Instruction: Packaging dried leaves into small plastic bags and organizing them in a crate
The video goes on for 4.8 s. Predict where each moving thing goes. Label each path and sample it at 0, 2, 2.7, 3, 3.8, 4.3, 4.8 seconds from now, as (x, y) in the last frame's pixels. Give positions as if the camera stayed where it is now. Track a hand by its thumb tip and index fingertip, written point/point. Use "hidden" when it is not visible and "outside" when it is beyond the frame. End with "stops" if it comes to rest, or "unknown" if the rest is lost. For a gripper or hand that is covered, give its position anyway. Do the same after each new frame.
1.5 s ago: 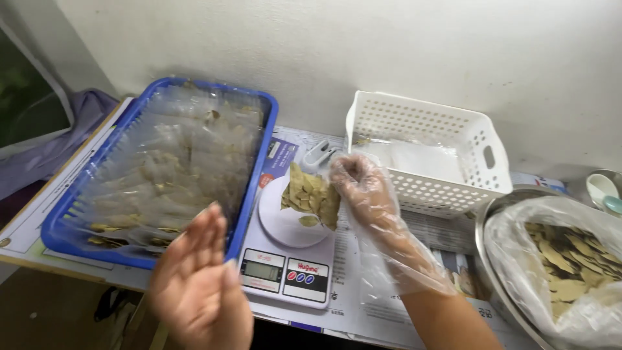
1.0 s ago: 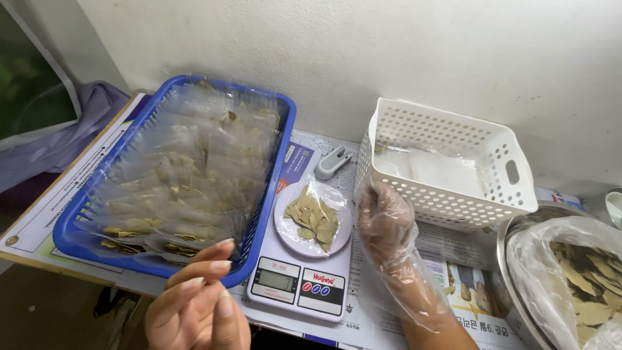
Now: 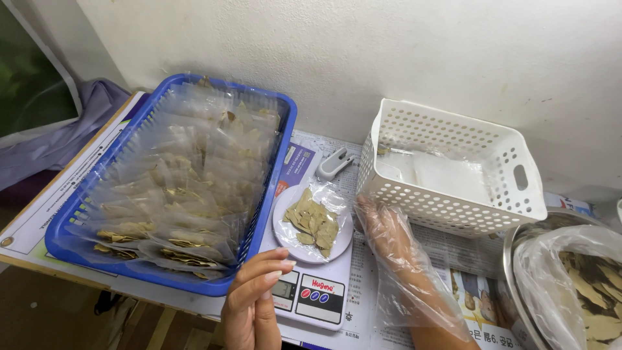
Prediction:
small clear plastic bag of dried leaves: (314, 221) (465, 296) (451, 309) (399, 296) (311, 216) stops
left hand: (272, 288)/(275, 279) (462, 324)/(470, 303) (444, 333)/(452, 312) (402, 326)/(405, 306) outside/(175, 341) (201, 348)/(211, 341) (262, 322)/(220, 312)
right hand: (359, 198)/(361, 228) outside (518, 310)/(512, 295) (473, 334)/(478, 247) (345, 192)/(354, 169) (376, 211)/(394, 245) (367, 217)/(372, 244)

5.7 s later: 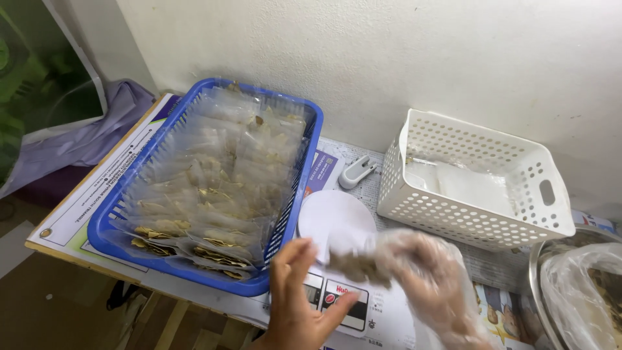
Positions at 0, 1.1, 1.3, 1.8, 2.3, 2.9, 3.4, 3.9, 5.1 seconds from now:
small clear plastic bag of dried leaves: (358, 262) (268, 62) (250, 50) (233, 109) hidden hidden hidden hidden hidden
left hand: (357, 293)/(322, 246) (244, 126)/(233, 99) (230, 135)/(225, 123) (228, 138)/(222, 123) (228, 111)/(234, 91) (435, 150)/(444, 156) (456, 190)/(457, 169) (494, 160)/(488, 141) (513, 304)/(493, 251)
right hand: (382, 262)/(379, 259) (293, 56)/(301, 68) (275, 41)/(280, 51) (232, 110)/(235, 113) (308, 49)/(314, 54) (462, 293)/(450, 264) (476, 293)/(493, 272) (478, 293)/(492, 275) (506, 312)/(497, 311)

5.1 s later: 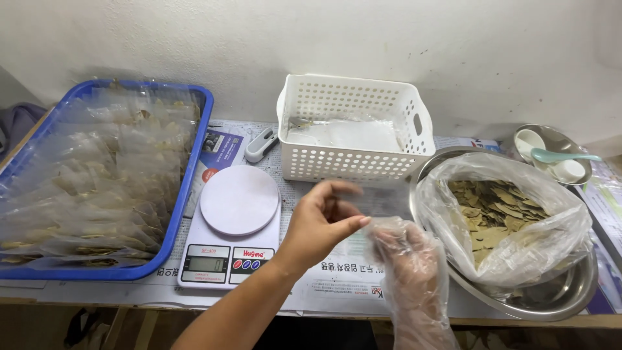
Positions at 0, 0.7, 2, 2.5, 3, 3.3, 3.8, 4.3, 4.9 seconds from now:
small clear plastic bag: (374, 224) (395, 240) (411, 200) (496, 181) (456, 190) (446, 209) (424, 220) (430, 222) (458, 219)
left hand: (370, 224)/(354, 184) (370, 250)/(362, 226) (394, 198)/(380, 197) (465, 183)/(453, 181) (429, 188)/(420, 187) (412, 196)/(404, 192) (389, 203)/(376, 197) (396, 204)/(383, 199) (422, 204)/(409, 197)
right hand: (383, 235)/(383, 237) (429, 247)/(440, 246) (496, 189)/(497, 193) (487, 221)/(519, 207) (535, 195)/(506, 190) (513, 195)/(502, 191) (459, 199)/(485, 190) (488, 209)/(481, 198) (566, 175)/(569, 169)

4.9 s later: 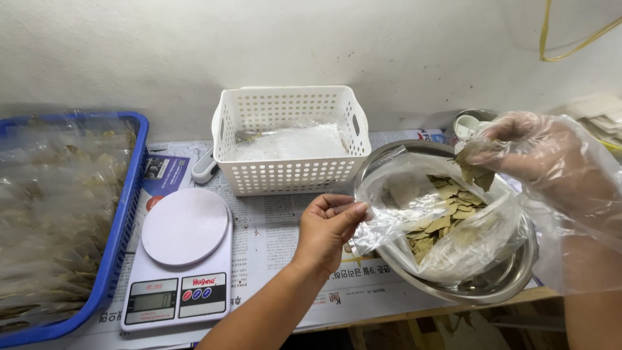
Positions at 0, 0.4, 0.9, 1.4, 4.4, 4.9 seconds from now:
small clear plastic bag: (394, 216) (400, 214) (400, 205) (402, 189) (385, 190) (395, 204)
bunch of dried leaves: (475, 166) (466, 161) (454, 168) (444, 172) (374, 199) (382, 210)
left hand: (358, 206)/(348, 200) (364, 206)/(355, 205) (364, 198)/(354, 194) (375, 189)/(358, 189) (370, 208)/(363, 181) (368, 218)/(372, 189)
right hand: (473, 164)/(478, 157) (477, 157)/(495, 144) (468, 168)/(489, 155) (483, 159)/(481, 153) (447, 205)/(436, 198) (487, 167)/(483, 167)

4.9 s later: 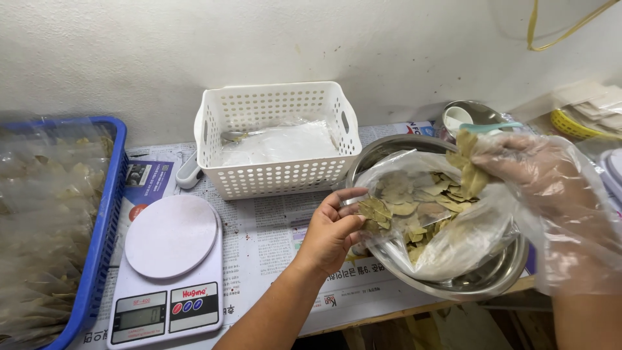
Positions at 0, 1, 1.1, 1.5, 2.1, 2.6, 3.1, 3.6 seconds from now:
small clear plastic bag: (387, 206) (395, 205) (399, 209) (393, 199) (383, 206) (362, 198) (373, 209) (367, 207)
bunch of dried leaves: (468, 163) (417, 199) (413, 205) hidden hidden hidden hidden hidden
left hand: (360, 221)/(364, 191) (375, 227)/(374, 189) (380, 230)/(380, 190) (376, 218)/(371, 187) (379, 227)/(368, 195) (364, 208)/(350, 194) (365, 214)/(361, 195) (355, 203)/(354, 194)
right hand: (478, 167)/(474, 168) (434, 181)/(414, 179) (431, 188)/(408, 182) (443, 184)/(440, 187) (443, 217)/(412, 209) (400, 210)/(410, 204) (471, 180)/(467, 187) (457, 180)/(457, 174)

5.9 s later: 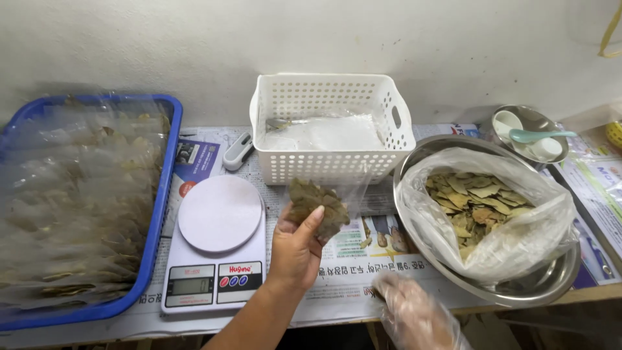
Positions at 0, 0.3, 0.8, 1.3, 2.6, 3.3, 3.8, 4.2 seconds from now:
small clear plastic bag: (323, 202) (337, 219) (414, 218) (426, 212) (161, 194) (169, 204) (169, 204) (188, 206)
left hand: (319, 213)/(316, 194) (332, 233)/(331, 213) (403, 231)/(402, 206) (412, 231)/(414, 212) (90, 298)/(15, 286) (112, 282)/(49, 264) (135, 273)/(100, 237) (237, 250)/(212, 209)
right hand: (388, 312)/(379, 279) (386, 301)/(382, 284) (510, 183)/(514, 164) (481, 193)/(478, 191) (219, 186)/(223, 159) (268, 197)/(285, 193) (259, 195)/(287, 187) (238, 207)/(250, 205)

